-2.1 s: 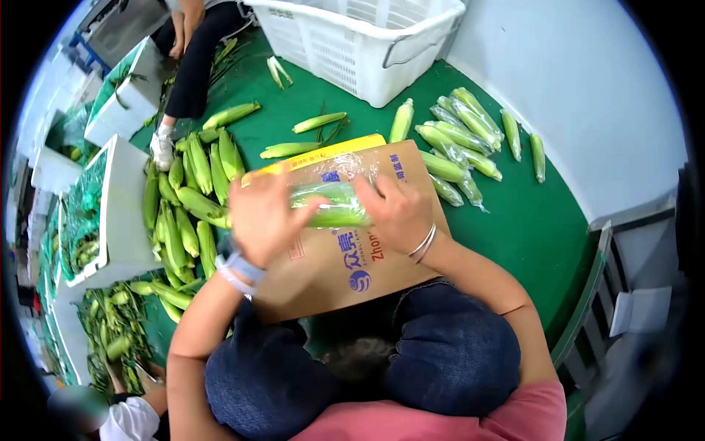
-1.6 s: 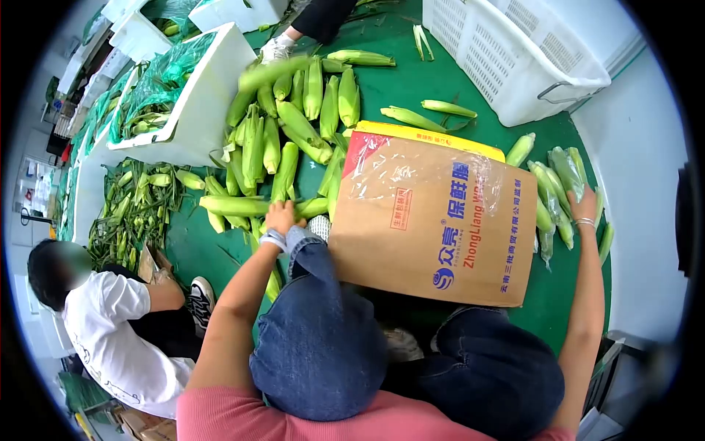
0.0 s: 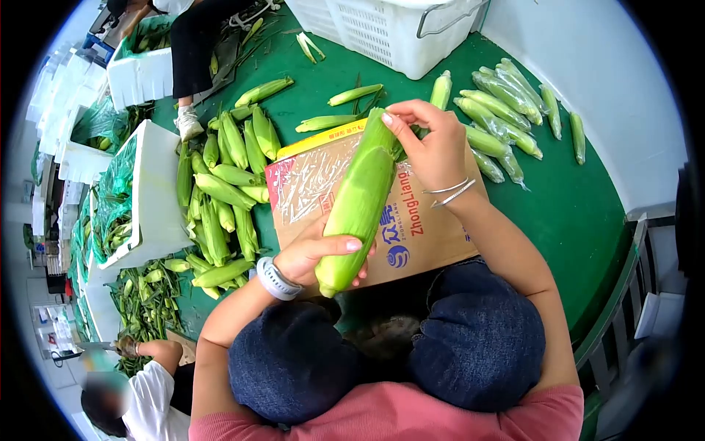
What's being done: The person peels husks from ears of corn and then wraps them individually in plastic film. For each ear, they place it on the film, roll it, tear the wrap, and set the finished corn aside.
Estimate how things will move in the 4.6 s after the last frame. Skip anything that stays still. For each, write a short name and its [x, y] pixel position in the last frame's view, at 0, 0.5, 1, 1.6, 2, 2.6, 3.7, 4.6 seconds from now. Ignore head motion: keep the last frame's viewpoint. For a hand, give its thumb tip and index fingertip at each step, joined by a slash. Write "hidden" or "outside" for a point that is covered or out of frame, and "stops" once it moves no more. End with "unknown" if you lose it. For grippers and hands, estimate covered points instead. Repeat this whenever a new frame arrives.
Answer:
ear of corn in green husk: [359, 204] [355, 202] [285, 175] [256, 202] [218, 204] [326, 215] [318, 232] [367, 150]
left hand: [356, 243]/[372, 215] [353, 245]/[361, 219] [290, 206]/[308, 181] [247, 165]/[279, 170] [205, 180]/[258, 177] [307, 185]/[355, 195] [289, 201]/[335, 205] [377, 169]/[371, 138]
right hand: [389, 115]/[395, 116] [382, 127]/[391, 133] [352, 283]/[359, 277] [357, 251]/[367, 242] [369, 300]/[380, 281] [346, 121]/[351, 120] [324, 203]/[308, 168] [403, 122]/[393, 119]

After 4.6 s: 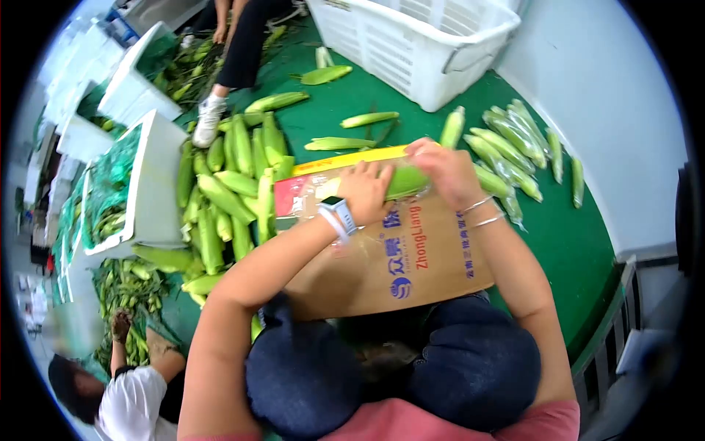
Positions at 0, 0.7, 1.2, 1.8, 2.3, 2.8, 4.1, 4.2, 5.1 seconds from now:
ear of corn in green husk: [386, 182] [347, 314] [375, 199] [268, 277] [264, 248] [488, 131] [554, 322] [556, 320] [530, 96]
ear of corn in green husk: hidden hidden hidden hidden hidden [219, 186] [371, 210] [371, 216] [364, 170]
left hand: [391, 201]/[390, 170] [311, 317]/[312, 319] [389, 235]/[384, 183] [276, 256]/[307, 256] [270, 185]/[256, 187] [249, 183]/[233, 184] [282, 185]/[311, 191] [292, 188]/[319, 194] [361, 190]/[360, 154]
right hand: [427, 160]/[417, 156] [383, 304]/[378, 272] [382, 147]/[387, 128] [388, 206]/[393, 183] [348, 277]/[343, 238] [525, 166]/[535, 138] [529, 312]/[542, 313] [534, 304]/[548, 304] [475, 187]/[478, 195]

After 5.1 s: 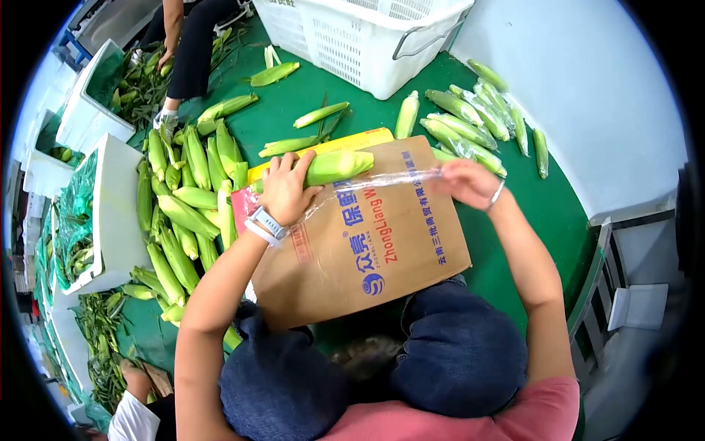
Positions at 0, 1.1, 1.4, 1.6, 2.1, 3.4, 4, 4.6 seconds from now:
ear of corn in green husk: [319, 169] [339, 229] [352, 209] [307, 319] [263, 199] [517, 143] stops
ear of corn in green husk: hidden hidden hidden hidden hidden [201, 213] [337, 170] [335, 207]
left hand: [318, 190]/[313, 153] [365, 271]/[357, 230] [343, 246]/[341, 213] [293, 346]/[312, 324] [209, 225]/[252, 184] [180, 199]/[204, 201] [323, 196]/[322, 156] [245, 273]/[243, 271]
right hand: [436, 173]/[441, 182] [326, 176]/[324, 161] [348, 165]/[351, 158] [351, 175]/[349, 160] [287, 304]/[270, 267] [383, 206]/[406, 198] [436, 139]/[426, 143] [345, 223]/[328, 199]

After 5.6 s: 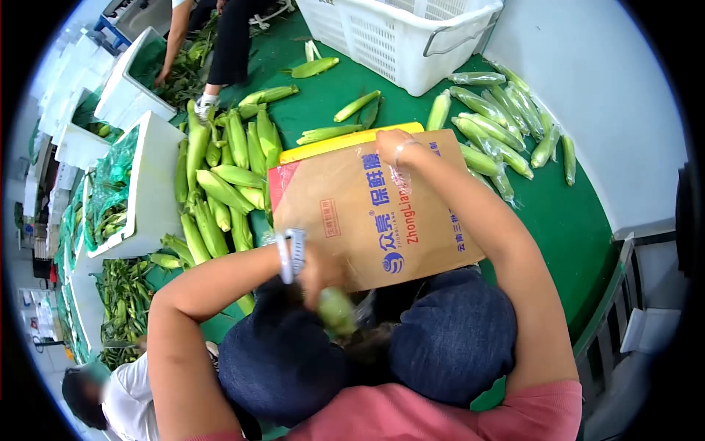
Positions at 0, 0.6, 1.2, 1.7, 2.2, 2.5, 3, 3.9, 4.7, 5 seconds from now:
ear of corn in green husk: [334, 309] [302, 180] [457, 156] [508, 98] stops
ear of corn in green husk: hidden hidden [251, 186] [264, 183] [213, 221] [213, 209] [282, 211] [364, 155] [363, 267] [365, 192]
left hand: [309, 303]/[324, 287] [272, 165]/[293, 147] [284, 164]/[295, 170] [271, 204]/[266, 212] [218, 231]/[239, 214] [248, 242]/[237, 210] [287, 236]/[268, 196] [340, 163]/[343, 143] [319, 293]/[314, 292] [380, 245]/[378, 184]
right hand: [382, 153]/[382, 146] [314, 246]/[308, 229] [471, 162]/[475, 144] [444, 171]/[446, 145] [429, 193]/[428, 166] [374, 204]/[367, 174] [360, 198]/[371, 197] [364, 163]/[363, 149] [374, 270]/[365, 243] [349, 140]/[354, 132]

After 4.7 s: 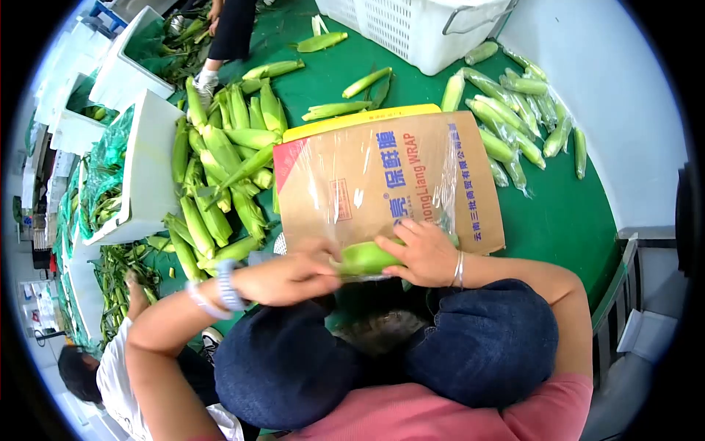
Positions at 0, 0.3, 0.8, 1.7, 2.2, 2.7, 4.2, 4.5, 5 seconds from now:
ear of corn in green husk: [380, 257] [382, 174] [336, 304] [374, 181] [470, 114] hidden hidden hidden hidden
ear of corn in green husk: hidden hidden hidden [197, 157] [212, 149] [272, 131] [151, 374] hidden hidden
left hand: [331, 285]/[325, 284] [394, 231]/[395, 165] [294, 288]/[324, 273] [347, 152]/[333, 148] [241, 156]/[220, 163] [271, 200]/[305, 154] [182, 201]/[248, 204] [149, 294]/[276, 316] outside/[492, 411]
right hand: [388, 259]/[380, 229] [363, 117]/[368, 108] [402, 135]/[400, 124] [433, 175]/[429, 155] [478, 152]/[484, 119] [311, 115]/[320, 84] [261, 352]/[219, 327] outside unknown

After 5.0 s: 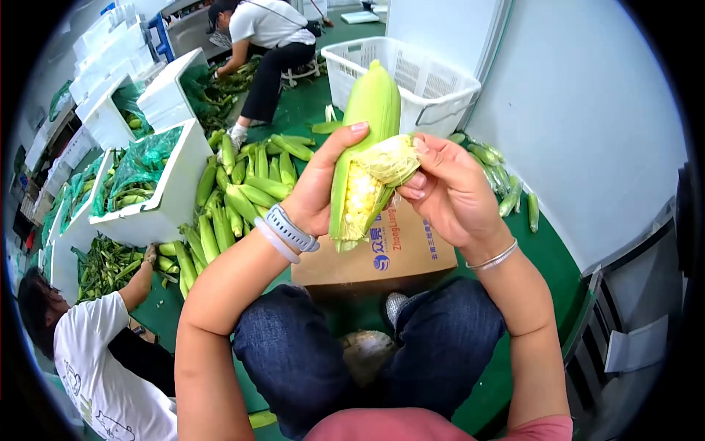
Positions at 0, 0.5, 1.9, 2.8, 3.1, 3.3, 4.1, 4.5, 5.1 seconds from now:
ear of corn in green husk: [365, 152] [335, 154] [321, 172] [270, 255] [270, 255] [270, 255] hidden hidden hidden
slim ear of corn: hidden hidden hidden [279, 218] [301, 138] [357, 151] [319, 125] stops
ear of corn in green husk: [292, 147] [292, 147] [292, 147] [292, 147] [292, 147] [292, 147] [302, 145] [312, 126] [343, 147]
left hand: [356, 118]/[401, 148] [330, 144]/[360, 163] [339, 179]/[330, 167] [279, 229]/[274, 225] [292, 153]/[291, 141] [334, 159]/[340, 145] [288, 151]/[294, 140] [305, 127]/[313, 144] [329, 149]/[356, 158]
right hand: [423, 140]/[406, 145] [363, 144]/[354, 150] [338, 189]/[331, 193] [409, 206]/[405, 195] [405, 233]/[398, 221] [405, 218]/[400, 205] [406, 220]/[409, 203] [405, 209]/[408, 190] [361, 183]/[357, 167]

